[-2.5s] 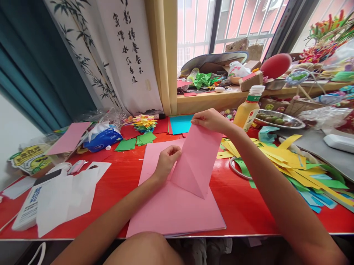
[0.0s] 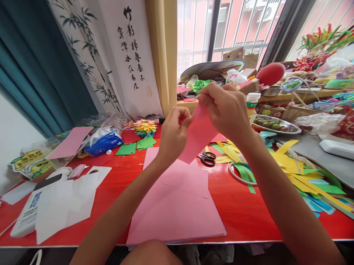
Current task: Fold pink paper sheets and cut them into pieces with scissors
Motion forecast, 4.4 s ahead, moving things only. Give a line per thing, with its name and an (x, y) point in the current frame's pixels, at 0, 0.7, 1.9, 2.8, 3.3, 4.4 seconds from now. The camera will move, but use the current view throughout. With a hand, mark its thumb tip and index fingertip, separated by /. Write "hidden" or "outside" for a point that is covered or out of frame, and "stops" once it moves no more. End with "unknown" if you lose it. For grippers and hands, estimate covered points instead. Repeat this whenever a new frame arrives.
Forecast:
folded pink paper sheet: (198, 134) (231, 118) (187, 141) (197, 139) (155, 133) (176, 154)
pink paper piece: (193, 179) (193, 179) (193, 179) (193, 179) (188, 176) (184, 157)
left hand: (191, 117)/(189, 122) (182, 137)/(182, 142) (175, 98)/(174, 127) (176, 144)/(175, 149) (151, 141)/(149, 144) (175, 162)/(175, 156)
right hand: (201, 95)/(198, 101) (269, 58)/(254, 67) (192, 102)/(184, 109) (200, 93)/(202, 98) (184, 177)/(185, 165) (174, 165)/(180, 175)

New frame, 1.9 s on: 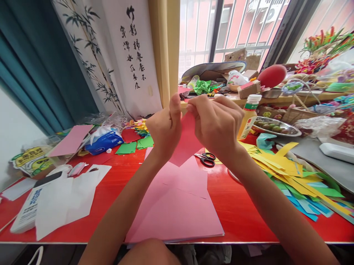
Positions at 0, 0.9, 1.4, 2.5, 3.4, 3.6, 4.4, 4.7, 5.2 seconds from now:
folded pink paper sheet: (187, 141) (197, 139) (156, 132) (176, 154) (184, 167) (183, 171) (178, 175) (177, 175) (174, 175)
pink paper piece: (192, 179) (192, 179) (188, 176) (184, 157) (166, 183) (164, 187) (197, 194) (196, 195) (190, 195)
left hand: (176, 99)/(174, 127) (176, 144)/(176, 149) (151, 140)/(150, 143) (175, 162)/(175, 156) (170, 151)/(172, 154) (169, 150)/(168, 144) (163, 145)/(163, 145) (162, 145)/(162, 145) (159, 145)/(157, 139)
right hand: (194, 102)/(185, 109) (201, 94)/(203, 98) (184, 177)/(185, 165) (174, 165)/(180, 175) (196, 146)/(189, 143) (193, 149)/(187, 149) (189, 152)/(185, 157) (189, 152)/(186, 158) (186, 155)/(182, 159)

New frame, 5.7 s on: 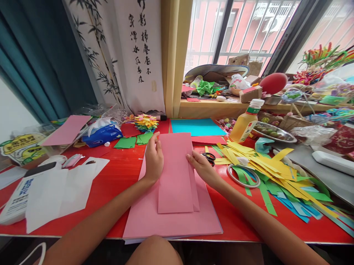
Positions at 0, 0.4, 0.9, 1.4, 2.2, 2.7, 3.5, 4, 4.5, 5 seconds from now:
folded pink paper sheet: (175, 172) (177, 171) (180, 170) (181, 171) (192, 182) (188, 183) (185, 173) (188, 151) (180, 144) (169, 133)
left hand: (160, 141)/(161, 132) (163, 140)/(162, 130) (163, 140)/(164, 133) (164, 138)/(165, 133) (175, 145)/(175, 141) (174, 144)/(174, 141) (175, 145)/(174, 148) (182, 149)/(182, 149) (175, 153)/(174, 153) (168, 143)/(167, 144)
right hand: (187, 155)/(188, 162) (189, 154)/(185, 158) (189, 151)/(184, 156) (189, 152)/(183, 154) (197, 147)/(194, 150) (197, 147)/(192, 148) (192, 151)/(187, 151) (197, 147)/(191, 147) (202, 146)/(198, 146) (208, 161)/(207, 156)

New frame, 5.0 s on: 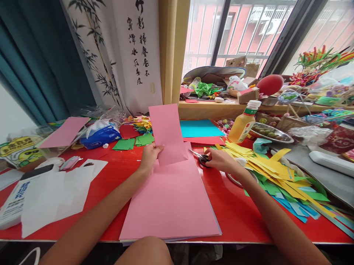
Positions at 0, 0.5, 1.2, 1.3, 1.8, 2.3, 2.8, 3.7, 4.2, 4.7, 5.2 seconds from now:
folded pink paper sheet: (168, 135) (150, 118) (154, 115) (154, 115) (152, 113) (152, 113) (157, 116) (164, 120) (165, 121) (167, 124) (169, 125)
black-handled scissors: (201, 158) (201, 153) (190, 159) (190, 159) (188, 159) (186, 159) (187, 159) stops
left hand: (166, 145)/(165, 145) (152, 133)/(153, 131) (157, 135)/(159, 133) (157, 135)/(159, 133) (157, 134)/(158, 131) (157, 134)/(158, 133) (159, 135)/(161, 134) (163, 137)/(165, 134) (164, 138)/(166, 134) (165, 139)/(168, 137) (167, 140)/(169, 138)
right hand: (206, 162)/(205, 157) (198, 157)/(194, 151) (187, 160)/(183, 159) (187, 160)/(184, 160) (186, 160)/(184, 163) (184, 162)/(186, 166) (184, 161)/(188, 168) (183, 161)/(188, 168) (184, 159)/(186, 167) (184, 159)/(188, 168) (186, 158)/(190, 170)

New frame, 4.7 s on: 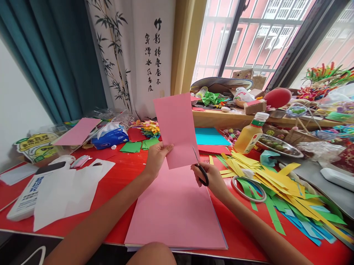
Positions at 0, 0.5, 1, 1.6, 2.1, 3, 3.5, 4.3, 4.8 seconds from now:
folded pink paper sheet: (177, 130) (178, 132) (179, 134) (180, 135) (183, 136) (185, 137) (185, 137) (185, 139) (188, 142)
left hand: (174, 145)/(176, 143) (176, 146)/(178, 144) (177, 146)/(179, 145) (178, 147)/(180, 146) (179, 149)/(181, 147) (181, 150)/(183, 149) (181, 151)/(183, 149) (180, 150)/(182, 150) (183, 153)/(185, 151)
right hand: (192, 166)/(195, 175) (193, 165)/(197, 177) (194, 167)/(200, 177) (194, 170)/(195, 173) (200, 167)/(201, 176) (197, 162)/(200, 175) stops

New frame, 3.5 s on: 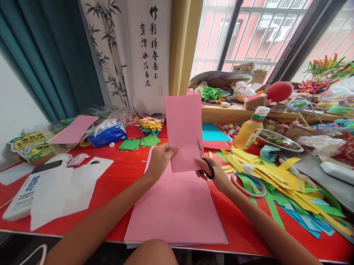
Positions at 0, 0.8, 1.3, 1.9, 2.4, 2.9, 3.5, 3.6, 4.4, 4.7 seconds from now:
folded pink paper sheet: (184, 133) (184, 135) (187, 138) (189, 141) (190, 143) (191, 145) (193, 144) (193, 144) (196, 147) (197, 148)
black-handled scissors: (204, 159) (201, 160) (204, 158) (205, 158) (206, 158) (207, 157) (209, 156) (209, 156) (212, 155) (213, 154)
left hand: (180, 147)/(182, 145) (179, 147)/(181, 146) (182, 149)/(184, 147) (183, 151)/(185, 150) (184, 152)/(187, 151) (187, 154)/(189, 153) (188, 155)/(191, 154) (188, 155)/(191, 154) (190, 158)/(193, 157) (191, 159)/(193, 159)
right hand: (196, 159)/(201, 172) (196, 159)/(198, 173) (197, 158)/(200, 171) (200, 158)/(202, 171) (199, 157)/(204, 170) (200, 155)/(207, 168) (199, 156)/(208, 167) (199, 156)/(208, 167) (202, 155)/(210, 165) (204, 154)/(210, 165)

